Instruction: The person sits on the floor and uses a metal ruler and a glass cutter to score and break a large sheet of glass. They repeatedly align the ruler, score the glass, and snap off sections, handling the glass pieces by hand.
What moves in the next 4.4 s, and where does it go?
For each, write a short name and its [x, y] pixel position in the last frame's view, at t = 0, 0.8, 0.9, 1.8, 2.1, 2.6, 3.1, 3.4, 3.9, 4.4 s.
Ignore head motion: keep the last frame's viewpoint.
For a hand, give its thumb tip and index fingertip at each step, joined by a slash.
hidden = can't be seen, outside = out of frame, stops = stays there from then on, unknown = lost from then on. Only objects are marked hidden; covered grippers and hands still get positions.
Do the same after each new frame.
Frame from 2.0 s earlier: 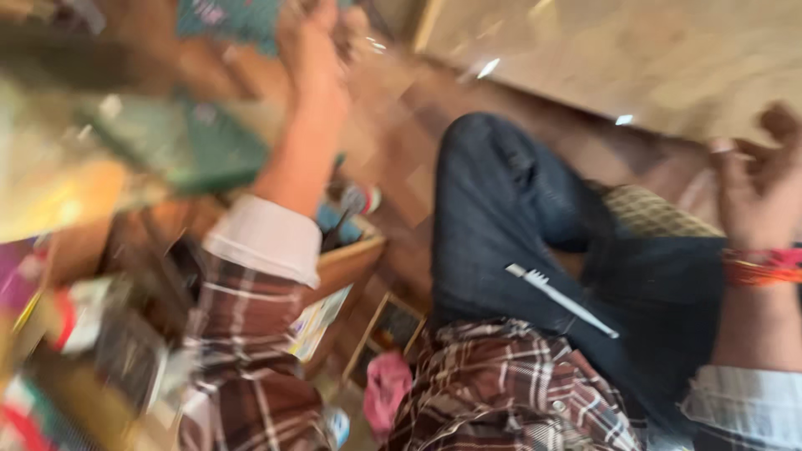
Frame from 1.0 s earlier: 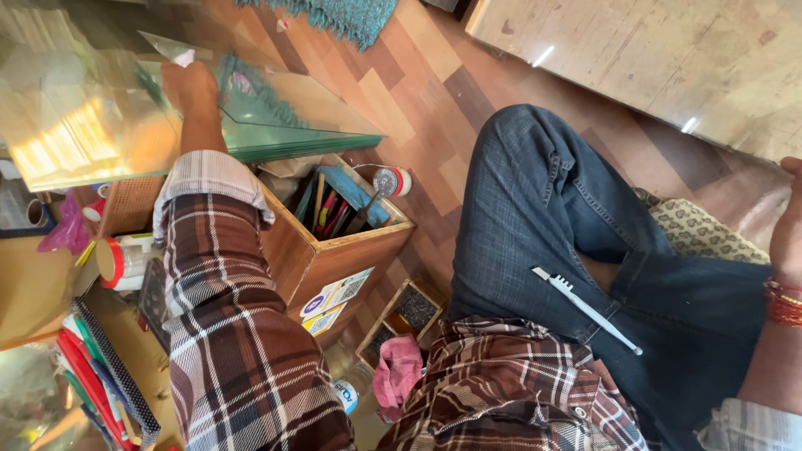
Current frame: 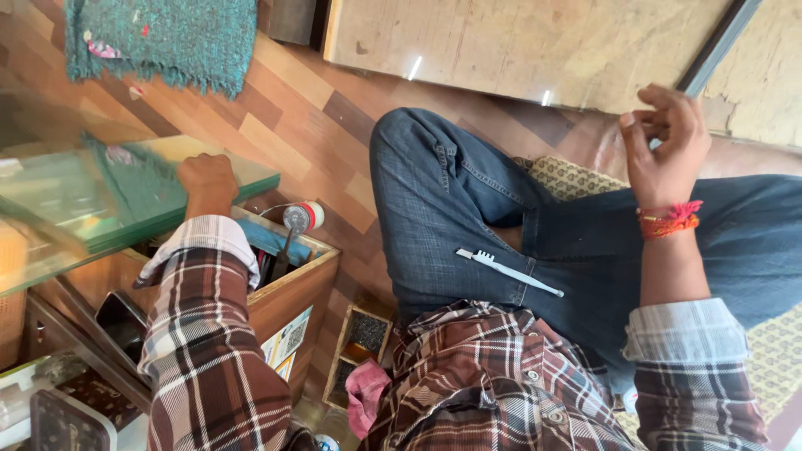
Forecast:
white-handled glass cutter: [509, 272] [514, 243] [535, 246] outside outside outside [680, 164] [607, 92] [546, 79] [600, 168]
long dark metal ruler: [721, 44] [721, 44] [721, 44] [721, 44] [721, 44] outside outside outside outside outside
large clear glass sheet: [564, 44] [564, 44] [564, 44] outside outside outside outside outside stops
left hand: [226, 181]/[222, 173] [415, 84]/[415, 17] [418, 85]/[411, 12] [428, 81]/[422, 8] [433, 80]/[423, 1] outside outside outside [560, 14]/outside [555, 24]/outside
right hand: [630, 118]/[643, 101] [500, 260]/[491, 245] [526, 241]/[511, 221] outside outside outside [690, 118]/[718, 98] [602, 53]/[620, 42] [544, 41]/[567, 19] [603, 99]/[616, 96]

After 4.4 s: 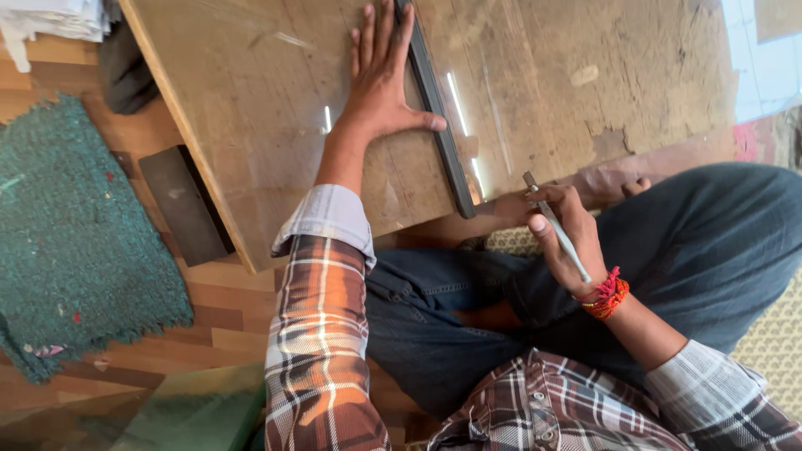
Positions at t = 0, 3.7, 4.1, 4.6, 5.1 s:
white-handled glass cutter: [556, 228] hidden [488, 199] [577, 402] [602, 415]
long dark metal ruler: [420, 63] outside [400, 66] [471, 117] [557, 233]
large clear glass sheet: [464, 75] [464, 75] [464, 75] [464, 75] [491, 100]
left hand: [440, 136]/[404, 7] [444, 127]/[403, 0] [442, 137]/[401, 7] [483, 142]/[458, 57] [475, 208]/[456, 170]

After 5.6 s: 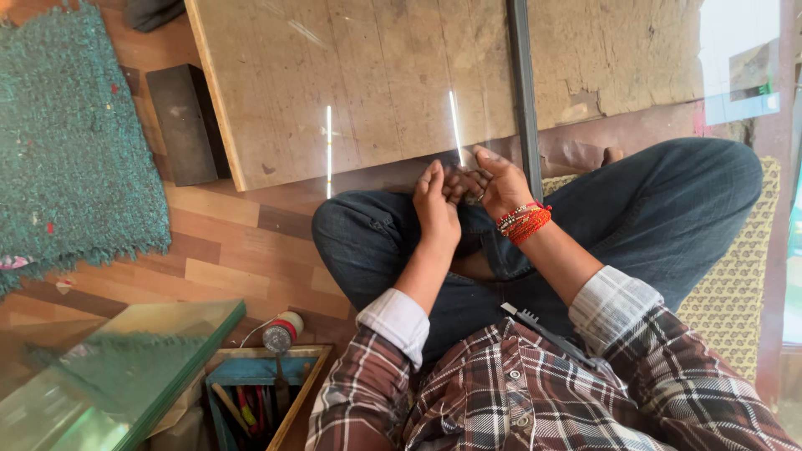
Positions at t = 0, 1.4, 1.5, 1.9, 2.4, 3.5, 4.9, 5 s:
long dark metal ruler: [521, 63] [521, 63] [521, 63] [521, 63] [521, 63] [521, 63] outside outside
large clear glass sheet: [482, 69] [500, 37] [584, 33] [546, 37] [429, 32] [369, 47] [343, 60] [343, 60]
left hand: [437, 168]/[443, 162] [420, 151]/[411, 154] [415, 149]/[402, 133] [426, 137]/[396, 98] [352, 132]/[312, 102] [316, 138]/[262, 101] [439, 114]/outside [437, 116]/outside
right hand: [483, 152]/[477, 150] [464, 168]/[457, 166] [450, 171]/[444, 170] [490, 159]/[485, 148] [482, 132]/[494, 72] [459, 162]/[438, 115] [528, 287]/[528, 275] [554, 326]/[543, 309]

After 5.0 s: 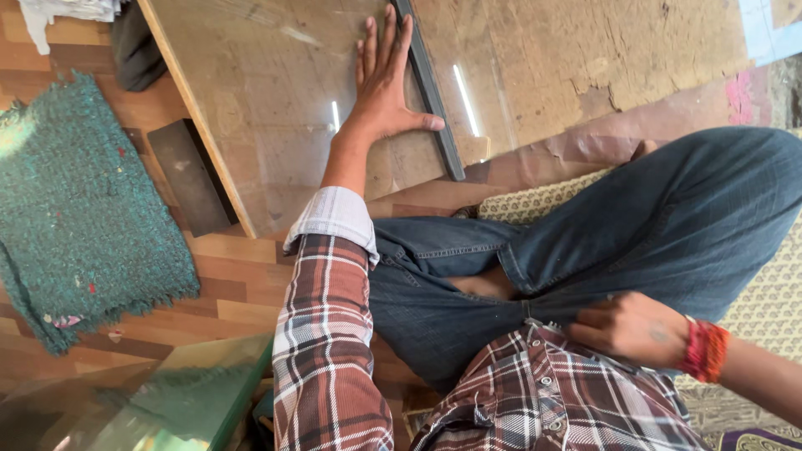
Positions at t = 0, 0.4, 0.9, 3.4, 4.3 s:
white-handled glass cutter: [575, 340] [554, 331] [555, 288] hidden outside
long dark metal ruler: [416, 50] [419, 54] [413, 41] outside outside
left hand: [437, 135]/[405, 20] [438, 137]/[404, 18] [440, 137]/[405, 19] [440, 114]/outside [444, 126]/[403, 8]
right hand: [588, 344]/[574, 326] [590, 353]/[551, 324] [550, 302]/[533, 284] unknown

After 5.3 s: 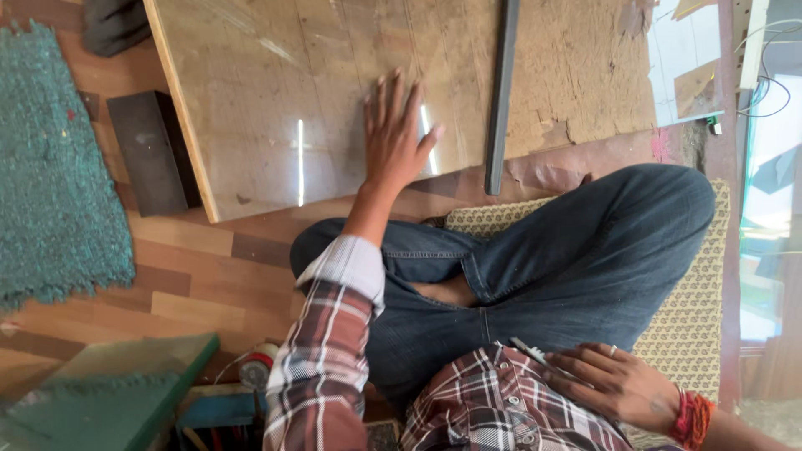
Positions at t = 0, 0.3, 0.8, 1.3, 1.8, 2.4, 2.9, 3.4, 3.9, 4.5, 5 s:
large clear glass sheet: [326, 88] [340, 110] [335, 110] [319, 94] [305, 50] [305, 50] [305, 50] [305, 50] [323, 99] [319, 100] [320, 87]
narrow clear glass strip: hidden hidden hidden [493, 82] [653, 121] outside outside hidden hidden hidden hidden
left hand: [443, 126]/[417, 75] [438, 201]/[417, 137] [436, 195]/[419, 146] [439, 205]/[424, 152] [324, 187]/[291, 170] [270, 215]/[241, 203] [285, 219]/[247, 201] [278, 220]/[240, 199] [290, 218]/[249, 201] [267, 228]/[244, 223] [271, 232]/[237, 222]
right hand: [577, 394]/[545, 366] [492, 292]/[480, 265] [462, 186]/[457, 186] [490, 191]/[485, 183] [684, 208]/[678, 191] outside outside outside [490, 282]/[478, 251] [420, 181]/[418, 178] [408, 178]/[406, 181]

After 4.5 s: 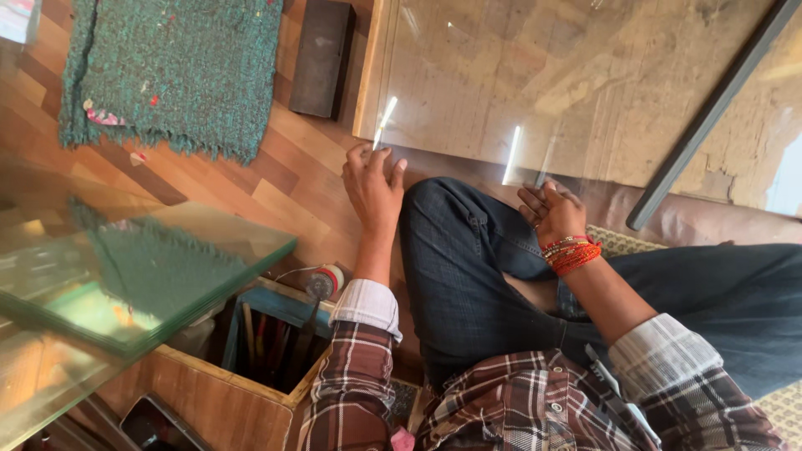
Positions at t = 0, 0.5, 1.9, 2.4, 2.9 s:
large clear glass sheet: [501, 69] [511, 56] [635, 57] [562, 44] [540, 56]
left hand: [404, 164]/[387, 151] [403, 170]/[381, 148] [530, 150]/[514, 145] [562, 172]/[559, 167] [678, 243]/[678, 195]
right hand: [550, 184]/[546, 181] [543, 176]/[538, 178] outside [756, 9]/[757, 1] outside

